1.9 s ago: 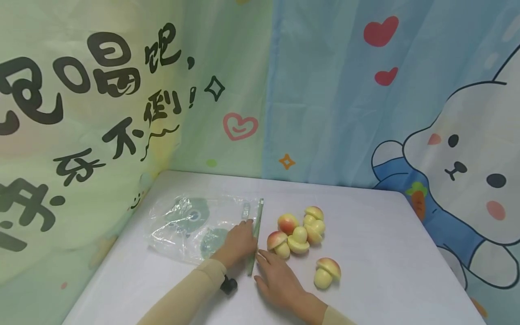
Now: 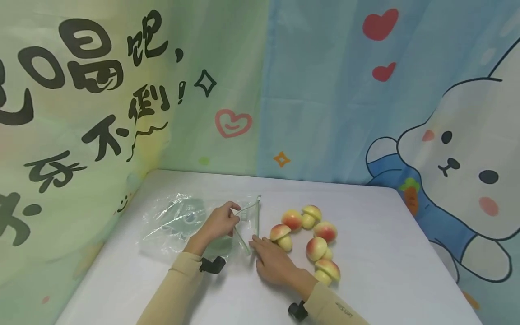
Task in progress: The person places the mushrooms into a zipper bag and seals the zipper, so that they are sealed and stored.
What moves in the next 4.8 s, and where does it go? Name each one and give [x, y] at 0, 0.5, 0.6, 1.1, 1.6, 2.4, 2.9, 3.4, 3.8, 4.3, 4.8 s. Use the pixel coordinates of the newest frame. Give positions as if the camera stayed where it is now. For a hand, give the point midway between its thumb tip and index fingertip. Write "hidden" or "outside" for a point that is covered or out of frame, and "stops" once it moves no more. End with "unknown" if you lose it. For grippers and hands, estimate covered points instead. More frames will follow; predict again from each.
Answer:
yellow toy mushroom with red cap: [281, 237] [281, 237] [280, 237] [274, 236] [269, 231] [255, 228] [252, 231] [248, 234] [248, 233] [242, 235] [242, 235]
right hand: [261, 248] [268, 236] [275, 230] [281, 232] [277, 227] [263, 224] [256, 228] [251, 229] [251, 227] [273, 223] [301, 215]

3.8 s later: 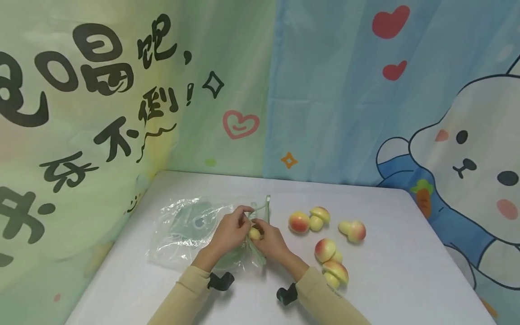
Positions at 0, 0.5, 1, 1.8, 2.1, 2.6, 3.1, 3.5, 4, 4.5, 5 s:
yellow toy mushroom with red cap: [255, 234] [233, 243] stops
yellow toy mushroom with red cap: [299, 223] [299, 223] [299, 224] [289, 223] [290, 223] [283, 225] [268, 230] [259, 230] [255, 230] stops
right hand: [259, 228] [280, 224] [309, 217] [292, 220] [293, 218] [287, 221] [274, 226] [265, 226] [259, 225] [276, 228] [317, 232]

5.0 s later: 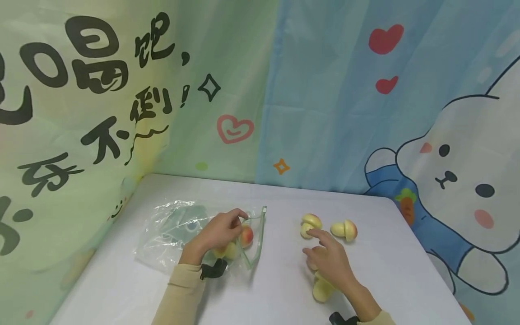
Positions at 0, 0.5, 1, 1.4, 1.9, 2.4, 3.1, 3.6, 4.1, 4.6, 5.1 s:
yellow toy mushroom with red cap: [323, 289] [324, 284] [319, 287] [313, 284] [304, 286] [288, 283] [273, 245] [257, 238] [252, 234] [248, 234] [249, 237]
right hand: [311, 239] [334, 266] [327, 274] [315, 282] [305, 282] [291, 279] [277, 242] [263, 235] [257, 230] [250, 232] [273, 227]

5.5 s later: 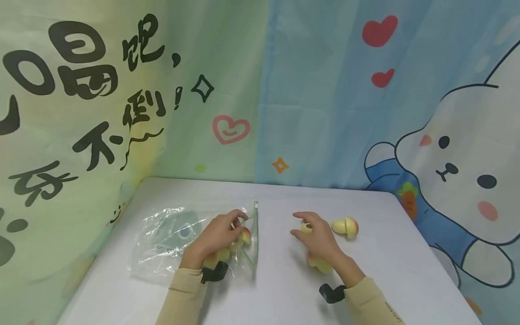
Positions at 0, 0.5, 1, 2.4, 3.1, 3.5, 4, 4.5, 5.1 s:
yellow toy mushroom with red cap: [319, 263] [319, 263] [319, 258] [297, 245] [269, 240] [259, 236] [253, 231] [247, 236] [244, 245]
right hand: [298, 222] [320, 230] [323, 247] [300, 239] [273, 236] [264, 232] [256, 228] [251, 233] [262, 233]

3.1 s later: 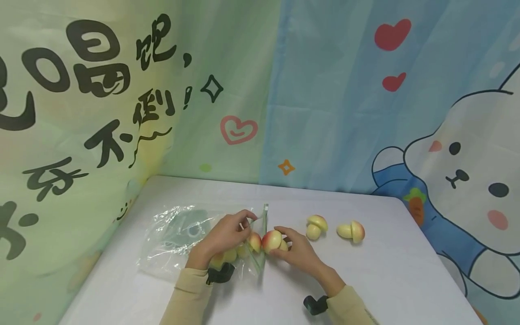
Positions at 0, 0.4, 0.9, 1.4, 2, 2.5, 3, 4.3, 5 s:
yellow toy mushroom with red cap: [275, 242] [265, 238] [259, 233] [252, 237] [250, 246] stops
yellow toy mushroom with red cap: [316, 227] [316, 227] [316, 227] [316, 227] [316, 227] [316, 227] [316, 227] [306, 226] [272, 238]
right hand: [279, 238] [270, 234] [262, 230] [257, 235] [268, 235] [310, 222] [328, 222] [313, 223] [280, 235]

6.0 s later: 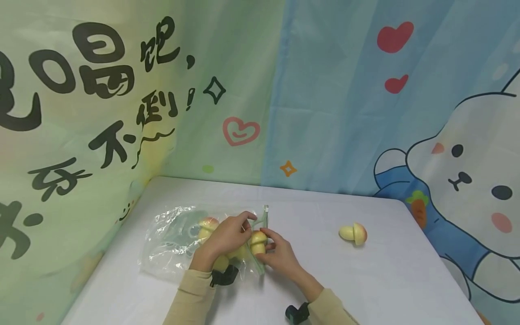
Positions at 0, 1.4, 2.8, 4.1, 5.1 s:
yellow toy mushroom with red cap: [353, 234] [353, 234] [353, 234] [344, 232] [287, 239]
right hand: [265, 239] [285, 238] [373, 228] [355, 226] [296, 234]

